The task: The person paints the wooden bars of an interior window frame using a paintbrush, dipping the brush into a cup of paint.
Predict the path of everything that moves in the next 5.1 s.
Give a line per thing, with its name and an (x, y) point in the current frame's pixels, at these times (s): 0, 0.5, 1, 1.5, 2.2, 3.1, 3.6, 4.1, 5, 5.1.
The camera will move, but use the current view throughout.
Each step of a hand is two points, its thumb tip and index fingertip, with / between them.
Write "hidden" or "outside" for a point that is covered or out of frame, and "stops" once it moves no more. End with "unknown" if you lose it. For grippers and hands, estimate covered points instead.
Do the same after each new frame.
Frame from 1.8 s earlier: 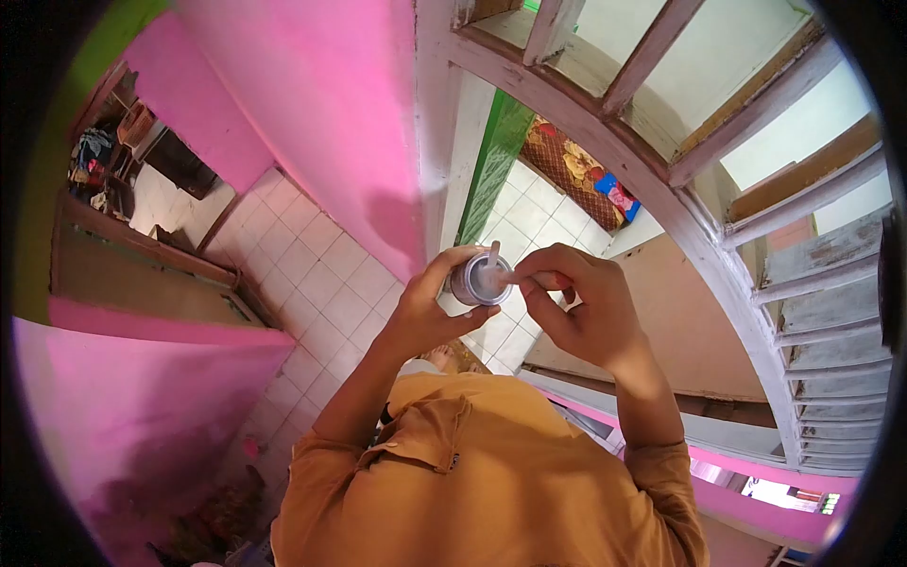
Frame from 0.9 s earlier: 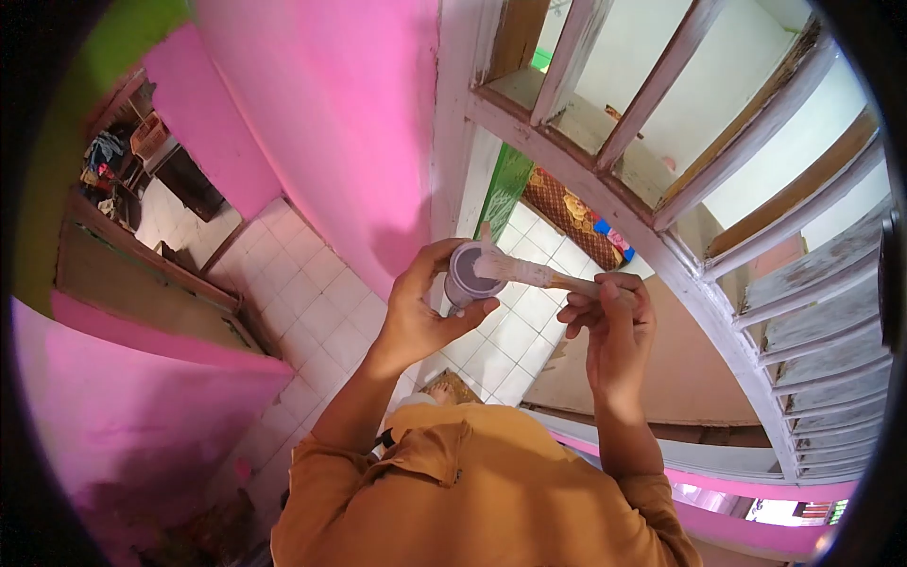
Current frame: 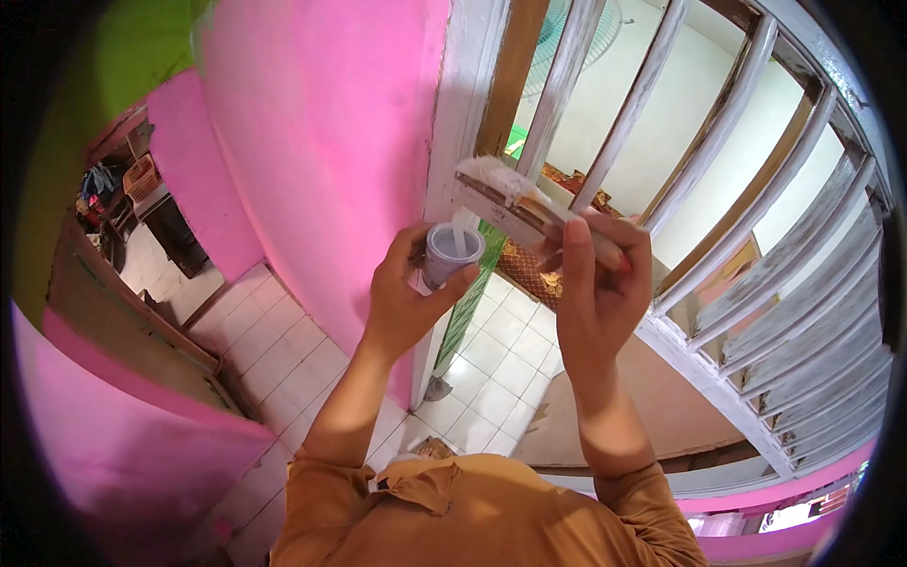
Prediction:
small plastic paint cup with stir stick: (451, 255) (407, 297) (397, 320) (405, 321) (398, 332) (403, 333) (401, 331) (400, 333) (409, 335) (411, 335)
wooden-handled paintbrush: (536, 214) (514, 165) (501, 153) (540, 42) outside outside outside outside outside outside
left hand: (473, 272)/(443, 228) (423, 315)/(395, 275) (412, 336)/(389, 300) (418, 338)/(396, 303) (413, 347)/(390, 313) (419, 348)/(398, 313) (419, 347)/(396, 311) (418, 349)/(396, 313) (423, 353)/(403, 317) (425, 353)/(403, 316)
right hand: (576, 230)/(582, 218) (520, 169)/(532, 167) (506, 150)/(520, 151) (541, 40)/(556, 41) outside outside outside outside outside outside

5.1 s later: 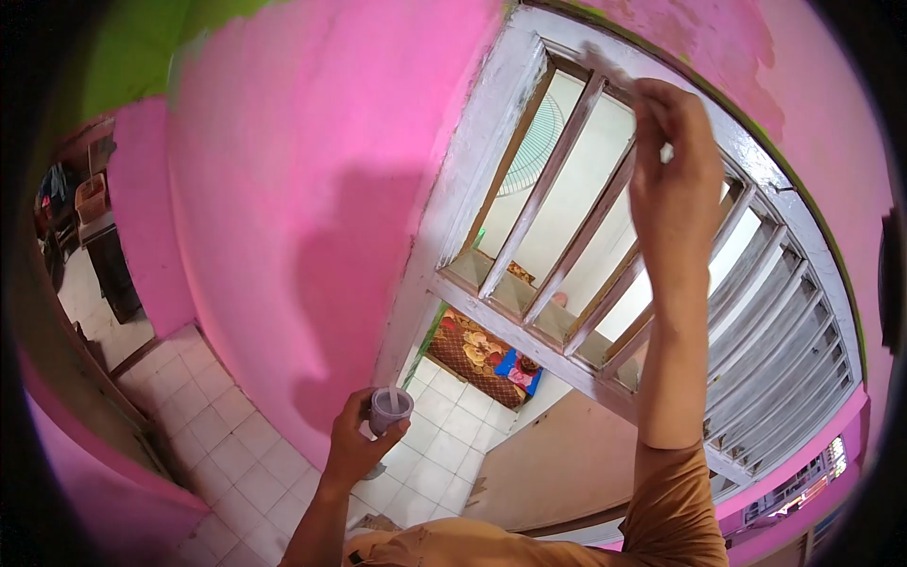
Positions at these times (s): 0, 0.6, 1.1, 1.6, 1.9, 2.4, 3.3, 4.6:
small plastic paint cup with stir stick: (390, 410) (394, 410) (392, 408) (404, 410) (409, 411) (416, 411) (430, 410) (431, 409)
wooden-handled paintbrush: (632, 88) (593, 58) (589, 80) (544, 141) (683, 102) (654, 104) (646, 135) (691, 122)
right hand: (643, 109)/(646, 93) (602, 77)/(610, 66) (593, 99)/(595, 85) (553, 161)/(560, 143) (701, 119)/(705, 103) (669, 127)/(675, 109) (657, 156)/(659, 144) (717, 148)/(708, 124)

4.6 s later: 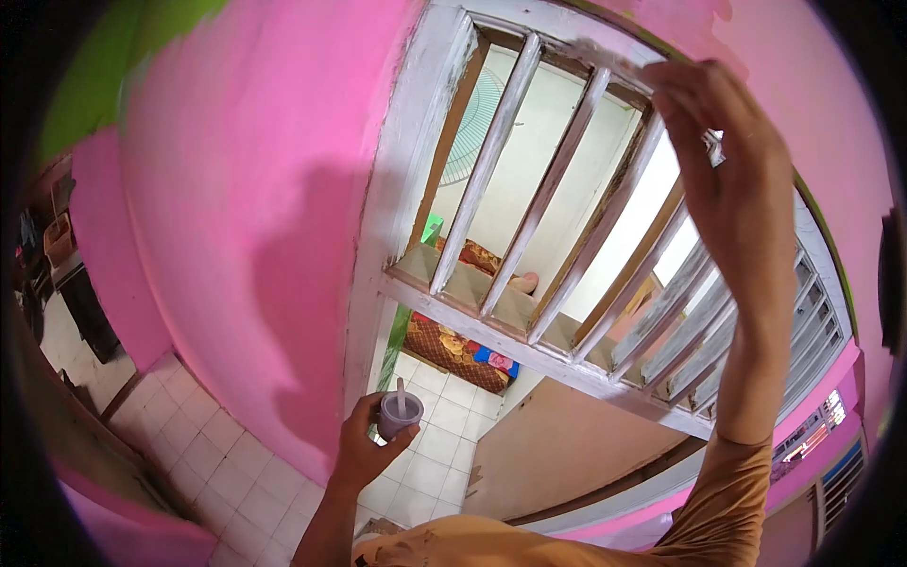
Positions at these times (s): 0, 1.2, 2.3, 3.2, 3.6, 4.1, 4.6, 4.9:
small plastic paint cup with stir stick: (400, 414) (418, 414) (441, 438) (437, 426) (449, 409) (476, 345) (489, 303) (476, 322)
wooden-handled paintbrush: (638, 75) (703, 140) (487, 427) (496, 412) (512, 403) (561, 346) (652, 216) (713, 139)
left hand: (416, 431)/(390, 398) (433, 430)/(409, 397) (451, 464)/(440, 414) (452, 448)/(428, 402) (467, 433)/(439, 383) (499, 368)/(463, 315) (513, 322)/(475, 273) (503, 344)/(463, 293)
right hand: (671, 102)/(658, 75) (727, 170)/(717, 144) (499, 434)/(498, 422) (537, 398)/(525, 401) (559, 390)/(543, 397) (622, 350)/(608, 344) (712, 238)/(693, 237) (750, 145)/(741, 139)

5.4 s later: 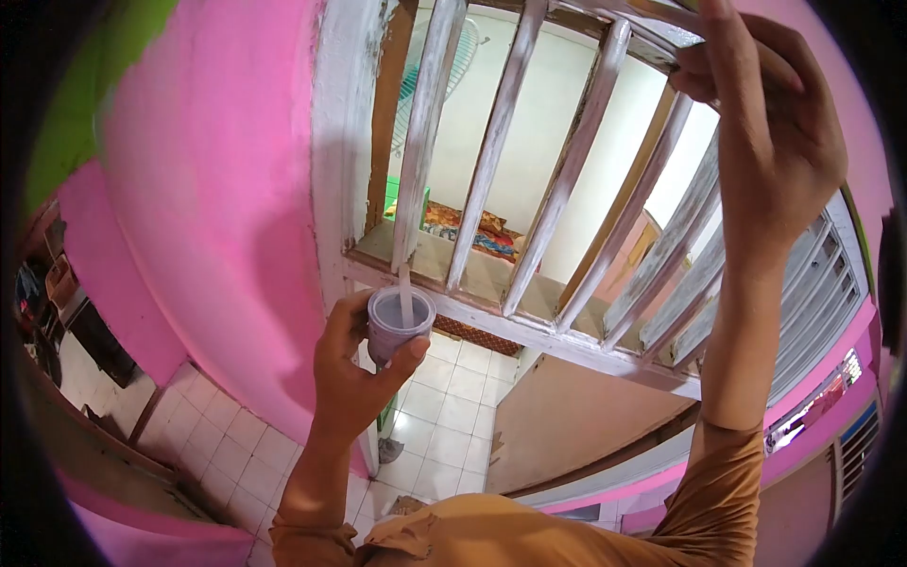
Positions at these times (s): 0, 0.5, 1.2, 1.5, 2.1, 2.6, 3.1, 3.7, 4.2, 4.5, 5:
small plastic paint cup with stir stick: (398, 323) (394, 325) (404, 341) (406, 347) (390, 361) (391, 373) (393, 380) (383, 390) (374, 391) stops
wooden-handled paintbrush: (677, 17) (657, 17) (685, 31) (661, 45) (611, 78) (550, 234) (625, 64) (482, 166) (481, 163) (481, 161) (494, 43)
left hand: (424, 341)/(385, 299) (419, 346)/(380, 302) (430, 359)/(392, 314) (430, 365)/(391, 320) (413, 378)/(374, 337) (416, 391)/(376, 349) (414, 396)/(379, 358) (405, 404)/(372, 367) (396, 403)/(362, 368) stops
right hand: outside/(712, 21) outside/(691, 7) (738, 5)/(747, 36) outside/(680, 7) (637, 84)/(643, 67) (551, 241)/(571, 225) (642, 79)/(649, 76) (499, 164)/(504, 157) (491, 17)/(526, 24) (492, 177)/(505, 159) (502, 30)/(518, 34)

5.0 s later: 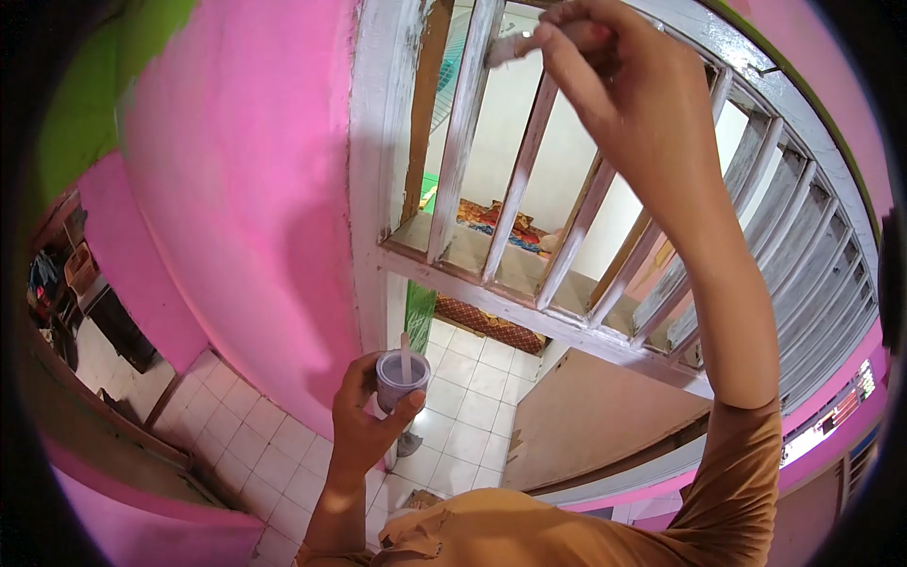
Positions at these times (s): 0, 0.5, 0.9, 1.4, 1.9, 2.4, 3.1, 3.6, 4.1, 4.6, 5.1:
small plastic paint cup with stir stick: (401, 381) (397, 384) (401, 385) (401, 383) (407, 384) (407, 390) (404, 395) (403, 396) (399, 398) (394, 400) (388, 400)
wooden-handled paintbrush: (541, 40) (540, 55) (542, 44) (535, 47) (506, 123) (482, 207) (493, 199) (543, 35) (552, 33) outside (489, 13)
left hand: (423, 397)/(390, 356) (418, 399)/(386, 362) (421, 400)/(388, 360) (422, 399)/(390, 361) (426, 399)/(395, 362) (427, 403)/(395, 368) (423, 410)/(390, 372) (421, 410)/(391, 373) (417, 411)/(388, 376) (413, 414)/(385, 379) (404, 414)/(378, 382)
right hand: (549, 28)/(564, 33) (555, 55)/(565, 61) (554, 49)/(564, 55) (542, 50)/(555, 59) (516, 129)/(530, 131) (489, 217)/(504, 217) (494, 214)/(507, 200) (551, 37)/(563, 38) (560, 33)/(576, 29) outside outside/(524, 1)

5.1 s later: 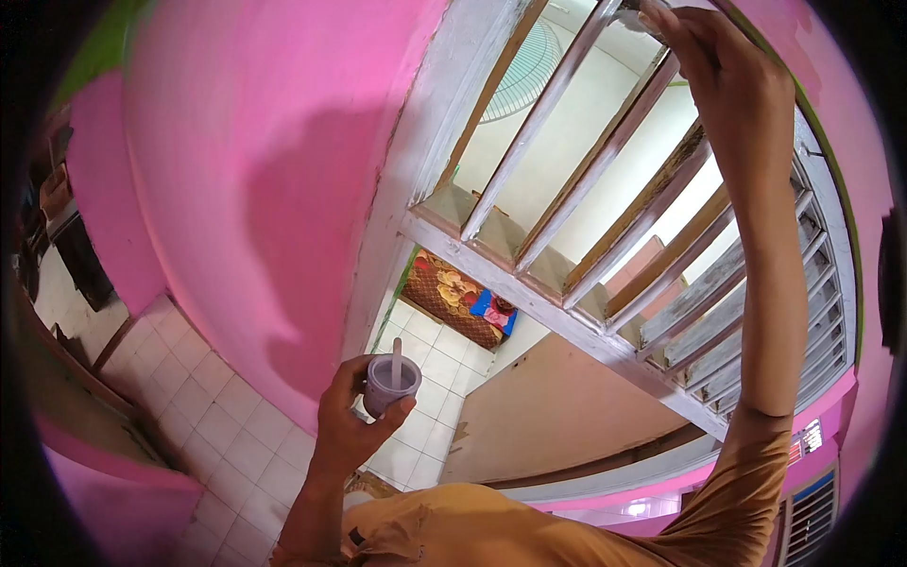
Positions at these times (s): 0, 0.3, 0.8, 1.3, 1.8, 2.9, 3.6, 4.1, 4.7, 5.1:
small plastic paint cup with stir stick: (391, 384) (390, 383) (382, 384) (379, 381) (378, 378) (372, 379) (374, 376) (379, 373) (392, 372) (401, 375)
wooden-handled paintbrush: (646, 21) (649, 9) (642, 32) (654, 22) (668, 24) (663, 9) (625, 12) hidden hidden hidden
left hand: (409, 401)/(381, 362) (409, 401)/(379, 361) (400, 401)/(372, 362) (399, 397)/(371, 359) (399, 396)/(370, 357) (390, 396)/(363, 358) (391, 394)/(364, 354) (398, 391)/(370, 351) (408, 390)/(384, 350) (419, 392)/(394, 353)
right hand: (659, 12)/(680, 28) outside (670, 49)/(661, 28) (687, 62)/(678, 35) (700, 58)/(687, 30) (700, 23)/outside (633, 14)/(629, 12) (661, 35)/(668, 39) (723, 81)/(714, 62) (786, 112)/(778, 88)

